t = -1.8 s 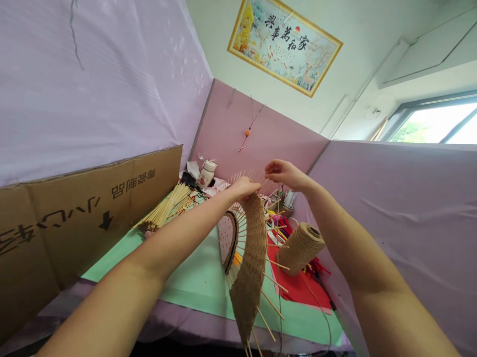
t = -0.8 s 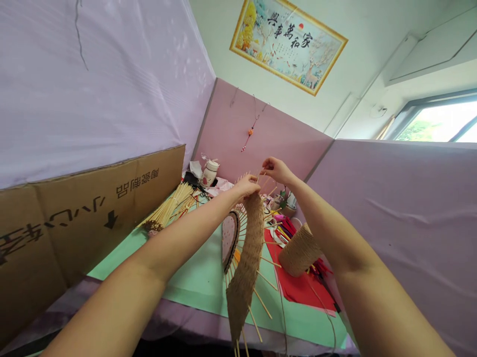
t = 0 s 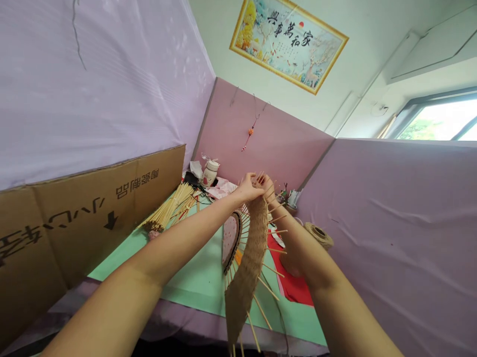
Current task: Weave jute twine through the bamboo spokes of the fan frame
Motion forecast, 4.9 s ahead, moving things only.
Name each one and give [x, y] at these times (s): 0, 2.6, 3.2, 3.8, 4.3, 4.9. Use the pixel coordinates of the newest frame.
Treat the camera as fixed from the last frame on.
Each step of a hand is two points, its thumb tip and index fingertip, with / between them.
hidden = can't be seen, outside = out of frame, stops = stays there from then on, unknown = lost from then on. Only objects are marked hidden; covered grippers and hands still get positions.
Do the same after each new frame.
woven bamboo fan frame: [248, 248] [269, 236] [279, 210] [218, 163] [244, 178] [246, 181]
jute twine strand: [261, 182] hidden hidden [271, 196] [306, 209] [321, 220]
left hand: [263, 192]/[257, 180] [236, 209]/[229, 203] [243, 220]/[241, 208] [236, 205]/[234, 201] [237, 210]/[241, 209] [233, 212]/[238, 213]

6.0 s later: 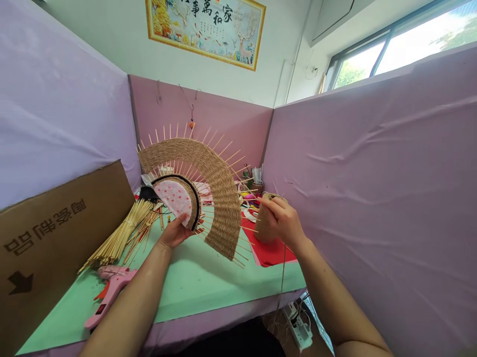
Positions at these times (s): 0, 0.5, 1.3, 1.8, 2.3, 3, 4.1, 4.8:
woven bamboo fan frame: [195, 180] [196, 181] [195, 182] [192, 180] [190, 181] [186, 181] [185, 184] [195, 190]
jute twine strand: [258, 199] [260, 205] [255, 212] [256, 217] [254, 224] [254, 227] [250, 236] [242, 240]
left hand: [188, 214]/[195, 213] [189, 214]/[196, 212] [188, 212]/[197, 207] [188, 212]/[196, 205] [188, 210]/[195, 204] [186, 207]/[193, 203] [185, 208]/[192, 202] [194, 211]/[201, 206]
right hand: [265, 207]/[256, 200] [263, 211]/[256, 209] [258, 220]/[250, 215] [258, 223]/[254, 219] [255, 228]/[251, 227] [259, 234]/[253, 229] [256, 242]/[247, 237] [245, 244]/[238, 241]

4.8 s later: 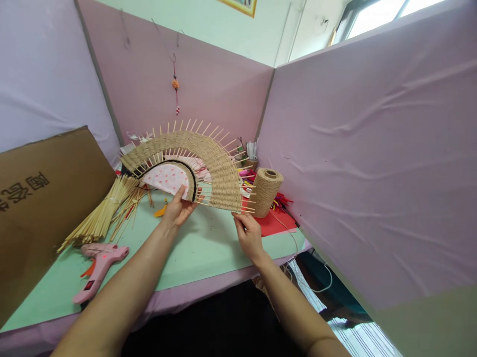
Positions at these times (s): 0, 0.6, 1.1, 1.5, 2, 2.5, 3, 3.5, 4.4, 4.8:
woven bamboo fan frame: [183, 164] [176, 155] [202, 174] [212, 183] [206, 183] [206, 183] [205, 183] [209, 183] [210, 180] [212, 176]
jute twine strand: [235, 215] [248, 237] [259, 250] [266, 251] [265, 251] [267, 250] [267, 251] [269, 253] [272, 258] [274, 266]
left hand: [183, 187]/[190, 182] [184, 189]/[193, 181] [209, 202]/[219, 203] [219, 218]/[222, 221] [151, 170]/[157, 152] [164, 159]/[168, 135] [183, 170]/[195, 149] [209, 181]/[225, 159] [236, 226]/[227, 223] [251, 201]/[257, 195]
right hand: [237, 219]/[230, 216] [241, 211]/[243, 205] [261, 205]/[257, 209] [264, 214]/[259, 208] [266, 209]/[265, 203] [267, 209]/[266, 202] [267, 209]/[263, 203] [266, 208]/[262, 202] [265, 205]/[259, 203] [262, 208]/[262, 199]

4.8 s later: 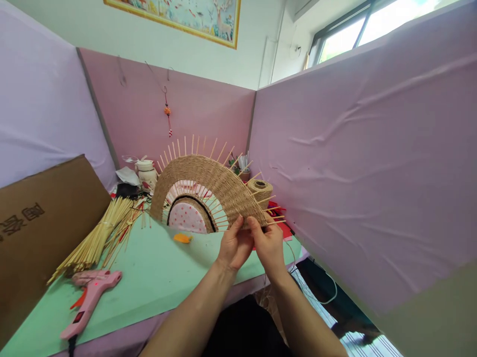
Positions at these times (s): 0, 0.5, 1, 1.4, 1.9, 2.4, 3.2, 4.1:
woven bamboo fan frame: [203, 193] [201, 194] [204, 199] [198, 202] [198, 205] [198, 207] [199, 210] [200, 214]
jute twine strand: [265, 278] [260, 237] [258, 238] [255, 241] [268, 236] [270, 241] [259, 237] [260, 243]
left hand: [241, 214]/[247, 208] [234, 218]/[234, 208] [248, 229]/[253, 215] [244, 226]/[242, 213] [244, 232]/[244, 219] [244, 233]/[243, 220] [245, 239]/[245, 235] [243, 247]/[245, 243]
right hand: [250, 220]/[252, 211] [259, 241]/[255, 239] [257, 238]/[255, 239] [258, 248]/[253, 242] [268, 236]/[267, 240] [271, 241]/[271, 244] [253, 237]/[259, 244] [257, 240]/[261, 247]

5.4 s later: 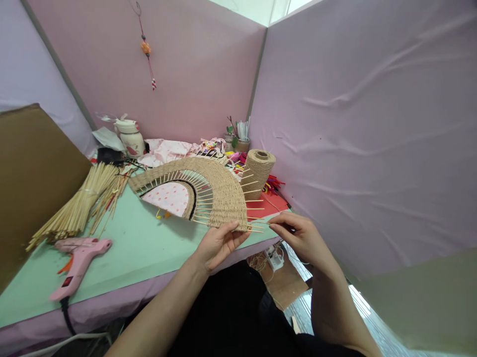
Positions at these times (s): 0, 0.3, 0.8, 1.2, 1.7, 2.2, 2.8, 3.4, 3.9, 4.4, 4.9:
jute twine strand: [268, 223] [267, 223] [255, 221] [251, 218] [251, 216] [267, 220] [264, 215] [251, 213] [254, 214] [265, 210] [251, 210]
left hand: [239, 222]/[240, 220] [238, 223]/[239, 220] [238, 222]/[240, 220] [239, 224]/[242, 219] [241, 226]/[244, 221] [240, 226]/[242, 222] [239, 224]/[242, 221] [240, 228]/[245, 218] [240, 228]/[242, 215] [240, 230]/[242, 218] [239, 233]/[242, 219]
right hand: [272, 224]/[267, 226] [269, 223]/[267, 227] [254, 221]/[252, 226] [246, 218]/[246, 221] [249, 214]/[249, 219] [267, 221]/[267, 224] [264, 216]/[263, 219] [247, 211]/[247, 214] [254, 213]/[254, 217] [268, 211]/[266, 212] [248, 208]/[250, 214]

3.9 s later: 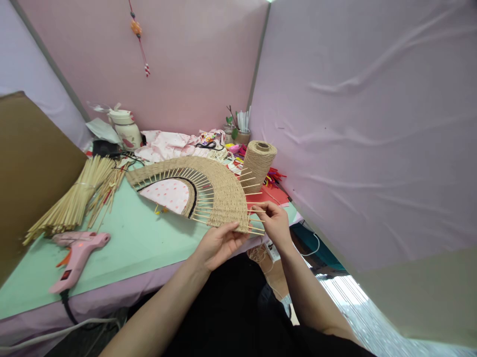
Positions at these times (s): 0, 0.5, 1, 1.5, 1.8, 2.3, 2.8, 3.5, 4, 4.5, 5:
woven bamboo fan frame: [189, 183] [189, 183] [189, 184] [189, 185] [189, 185] [190, 186] [193, 189] [202, 191] [196, 189] [179, 197] [178, 199]
jute twine strand: [254, 207] [265, 203] [251, 203] [250, 203] [258, 196] [257, 191] [244, 192] [240, 178] [232, 181] [216, 198] [230, 208]
left hand: [239, 222]/[242, 209] [239, 224]/[241, 212] [239, 227]/[241, 212] [236, 236]/[242, 210] [235, 239]/[242, 214] [235, 240]/[242, 216] [238, 245]/[246, 220] [232, 259]/[248, 241] [203, 256]/[204, 259] [215, 211]/[215, 194] [212, 218]/[215, 202]
right hand: [254, 207]/[254, 210] [268, 204]/[266, 206] [248, 201]/[249, 208] [248, 202]/[250, 208] [262, 195]/[259, 196] [260, 189]/[260, 192] [239, 192]/[240, 196] [246, 184]/[243, 190] [237, 187]/[236, 190] [216, 202]/[219, 206] [236, 207]/[239, 197]

